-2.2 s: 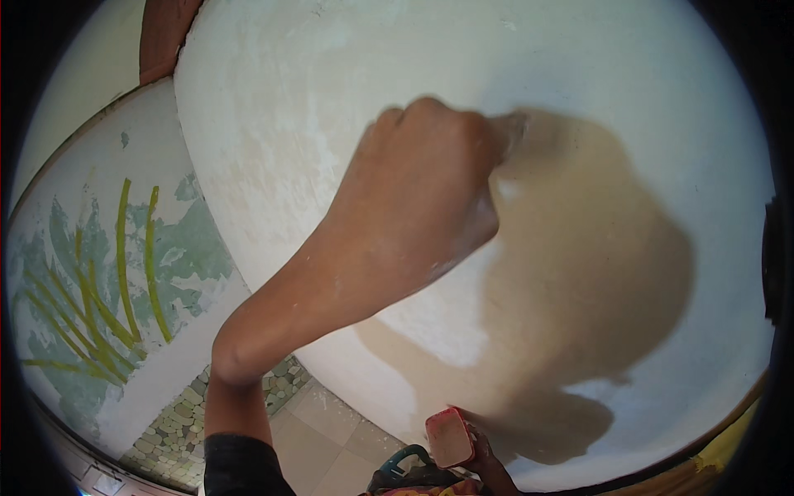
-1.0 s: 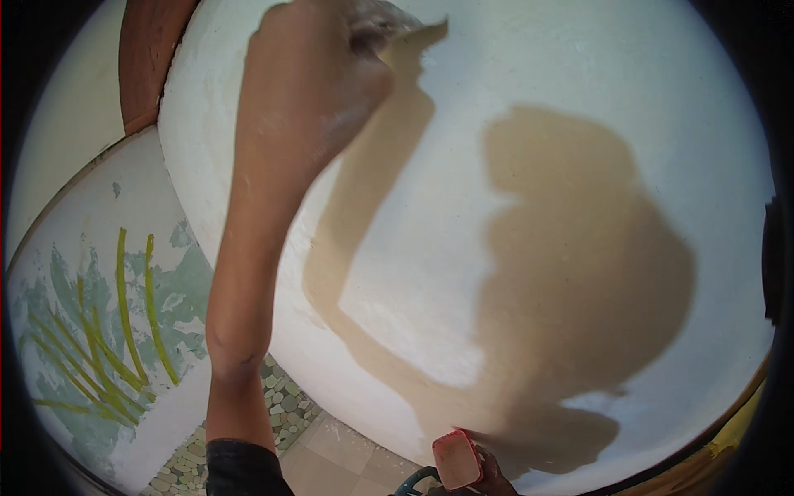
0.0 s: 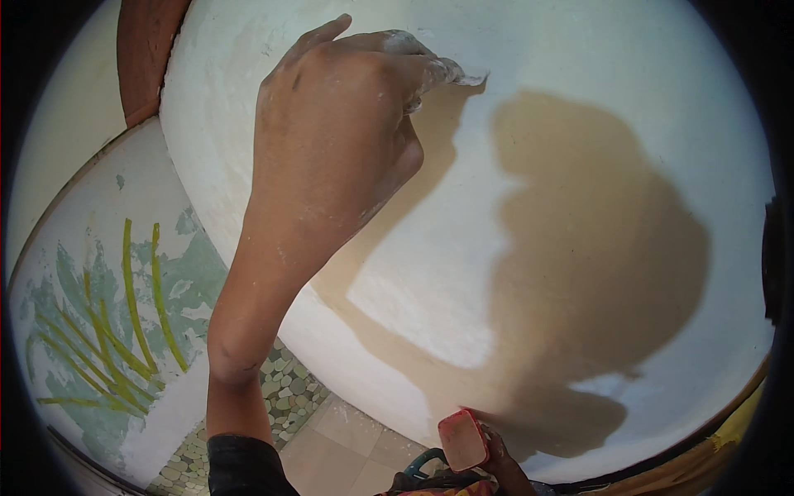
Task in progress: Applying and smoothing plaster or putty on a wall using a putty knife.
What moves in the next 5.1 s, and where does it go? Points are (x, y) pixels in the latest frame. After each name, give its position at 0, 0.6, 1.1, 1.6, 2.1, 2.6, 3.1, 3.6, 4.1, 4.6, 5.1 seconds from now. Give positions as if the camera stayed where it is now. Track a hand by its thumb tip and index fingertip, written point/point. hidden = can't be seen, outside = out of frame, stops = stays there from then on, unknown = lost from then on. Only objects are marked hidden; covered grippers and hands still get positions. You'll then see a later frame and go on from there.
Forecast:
putty scraper: (462, 77) (508, 96) outside (451, 34) (505, 112) (514, 96) (523, 80) (558, 47) (587, 330) (475, 428) (455, 442)
red plastic putty container: (463, 440) (463, 442) (458, 439) (459, 435) (461, 435) (460, 438) (468, 433) (471, 433) (483, 438) (512, 447) (479, 441)
left hand: (369, 84)/(434, 61) (418, 119)/(480, 78) outside/(353, 7) outside (460, 149)/(488, 121) outside (488, 105)/(513, 78) (551, 66)/(550, 45) (515, 353)/(579, 324) (457, 417)/(474, 411) (453, 438)/(444, 417)
right hand: (490, 421)/(460, 423) (495, 439)/(468, 426) (485, 427)/(459, 418) (486, 421)/(458, 421) (487, 421)/(461, 418) (484, 426)/(461, 424) (492, 423)/(471, 416) (492, 423)/(470, 419) (511, 427)/(484, 420) (548, 441)/(530, 430) (508, 423)/(482, 419)

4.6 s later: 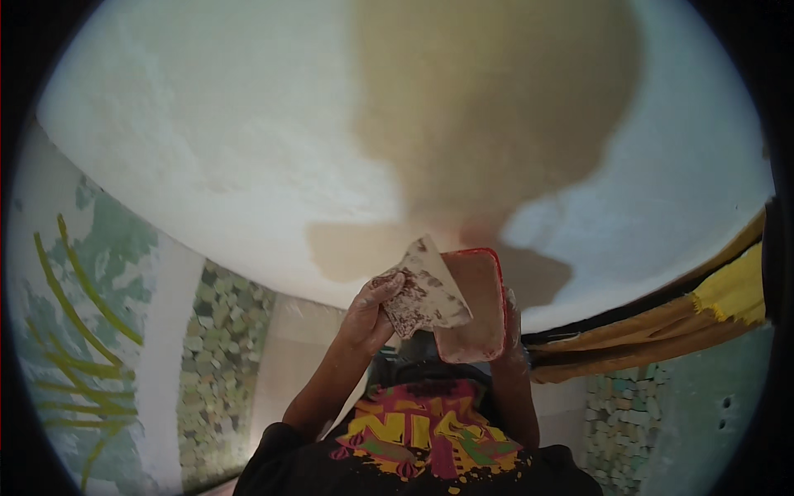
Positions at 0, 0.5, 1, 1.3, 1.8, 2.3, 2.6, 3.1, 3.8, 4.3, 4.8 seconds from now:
putty scraper: (424, 290) (407, 312) (383, 318) (383, 320) (379, 310) (367, 243) hidden hidden hidden hidden hidden
red plastic putty container: (473, 306) (433, 304) (399, 310) (395, 306) (398, 301) (391, 292) (399, 287) (408, 288) (407, 289) (409, 292) (415, 287)
left hand: (400, 281)/(418, 270) (403, 307)/(386, 285) (349, 310)/(377, 286) (348, 303)/(377, 280) (352, 291)/(377, 271) (354, 276)/(389, 259) (356, 266)/(396, 250) (377, 262)/(417, 253) (377, 260)/(416, 253) (372, 265)/(410, 259) (379, 263)/(412, 258)
right hand: (510, 294)/(487, 284) (460, 278)/(430, 278) (409, 302)/(399, 294) (393, 289)/(358, 275) (397, 299)/(377, 298) (409, 271)/(365, 253) unknown

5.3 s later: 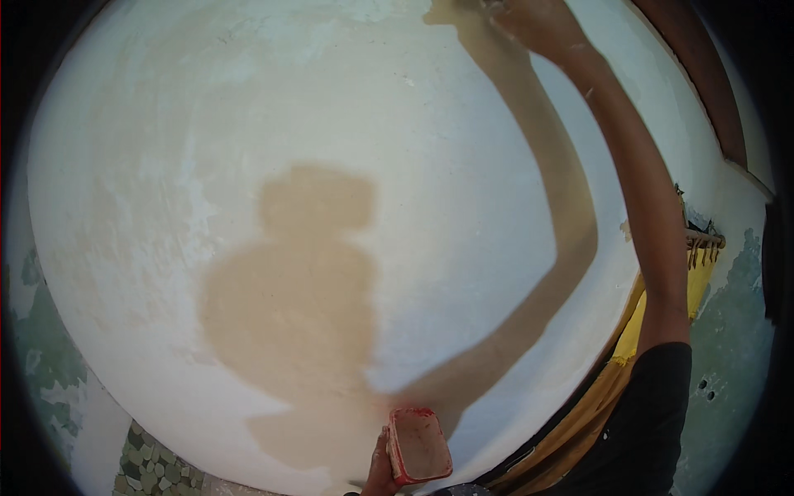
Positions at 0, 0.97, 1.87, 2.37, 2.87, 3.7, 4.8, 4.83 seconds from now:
putty scraper: (478, 5) (477, 41) (480, 21) (481, 11) (483, 6) (397, 46) hidden hidden
right hand: (483, 4)/outside (509, 59)/(494, 41) outside (495, 13)/(479, 6) (497, 18)/(482, 16) (437, 80)/(397, 41) outside outside

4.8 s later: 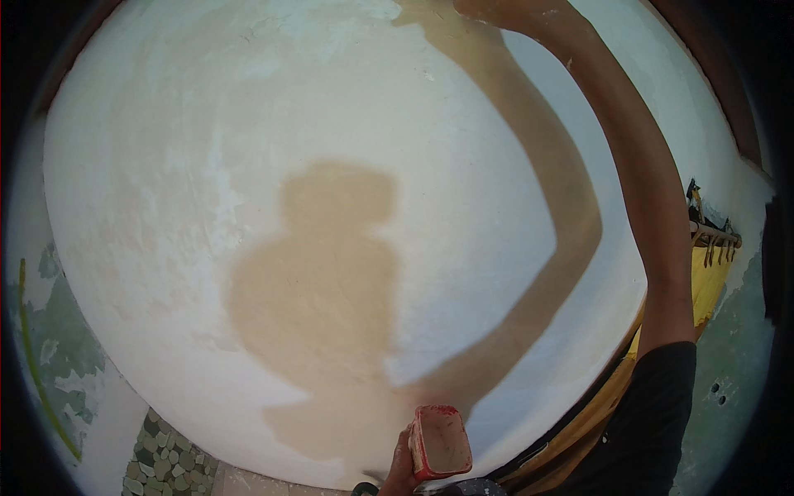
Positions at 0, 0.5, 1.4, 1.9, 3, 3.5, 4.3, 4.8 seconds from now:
putty scraper: hidden (472, 14) (451, 25) (433, 24) (459, 52) (474, 243) (456, 439) (461, 447)
red plastic putty container: (440, 441) (439, 442) (434, 441) (436, 438) (436, 439) (430, 446) (429, 458) (432, 454)
left hand: (408, 427)/(436, 421) (408, 424)/(439, 419) (401, 428)/(425, 422) (402, 426)/(427, 419) (404, 427)/(433, 417) (401, 431)/(429, 427) (411, 429)/(431, 434) (419, 425)/(442, 437)
right hand: outside (505, 18)/(500, 17) (487, 22)/(487, 21) (466, 22)/(465, 19) (505, 58)/(494, 47) (452, 28)/(448, 23) (467, 458)/(468, 441) (457, 460)/(467, 449)

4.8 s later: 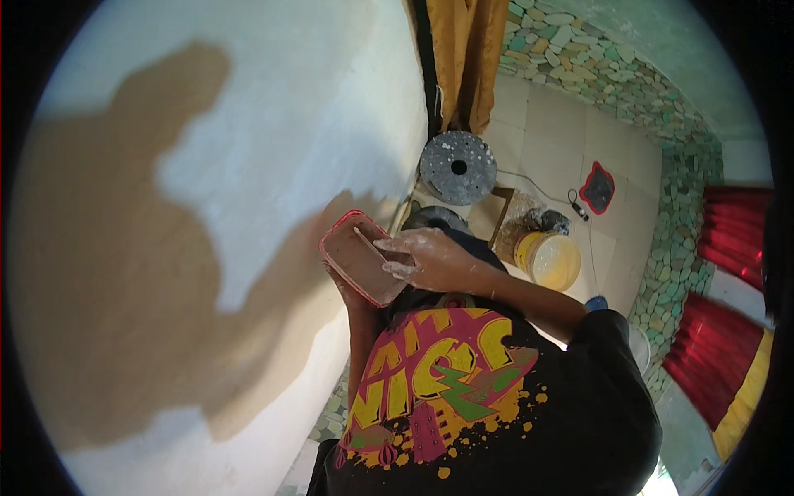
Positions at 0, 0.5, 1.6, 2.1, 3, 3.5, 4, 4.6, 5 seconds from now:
putty scraper: (373, 246) (392, 253) (423, 213) (415, 212) (419, 215) (411, 211) (395, 322) (474, 385) (457, 401)
red plastic putty container: (365, 258) (376, 259) (409, 213) (402, 210) (407, 204) (400, 198) (410, 280) (490, 360) (520, 389)
left hand: (320, 261)/(349, 230) (342, 245)/(368, 228) (355, 208)/(349, 202) (369, 190)/(368, 175) (404, 196)/(416, 179) (384, 190)/(402, 177) (417, 284)/(435, 269) (498, 367)/(510, 360) (530, 401)/(530, 390)
right hand: (388, 264)/(380, 236) (411, 259)/(410, 237) (425, 222)/(438, 202) (418, 221)/(431, 206) (409, 248)/(430, 238) (404, 263)/(420, 253) (387, 325)/(404, 319) (467, 385)/(469, 383) (457, 402)/(452, 400)

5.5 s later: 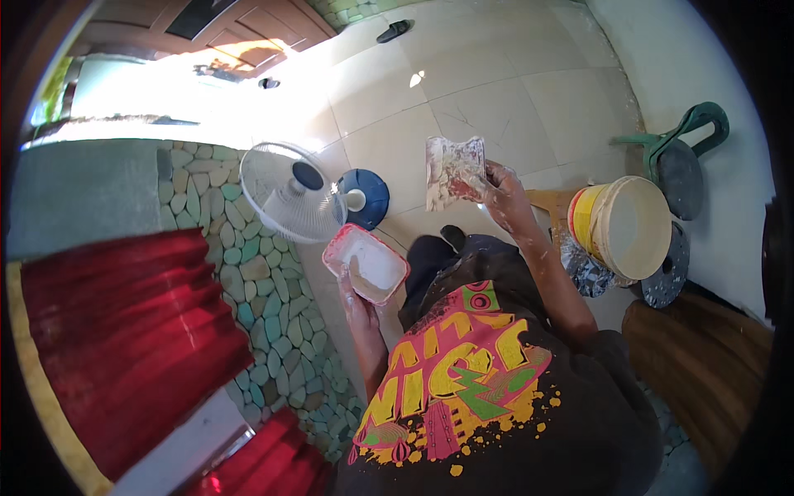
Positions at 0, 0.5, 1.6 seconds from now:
putty scraper: (454, 172) (444, 160) (556, 58)
red plastic putty container: (365, 264) (350, 173) (481, 21)
left hand: (344, 270)/(353, 254) (326, 163)/(338, 156) outside/(488, 4)
right hand: (474, 178)/(466, 172) (456, 168)/(456, 164) (552, 68)/(561, 68)

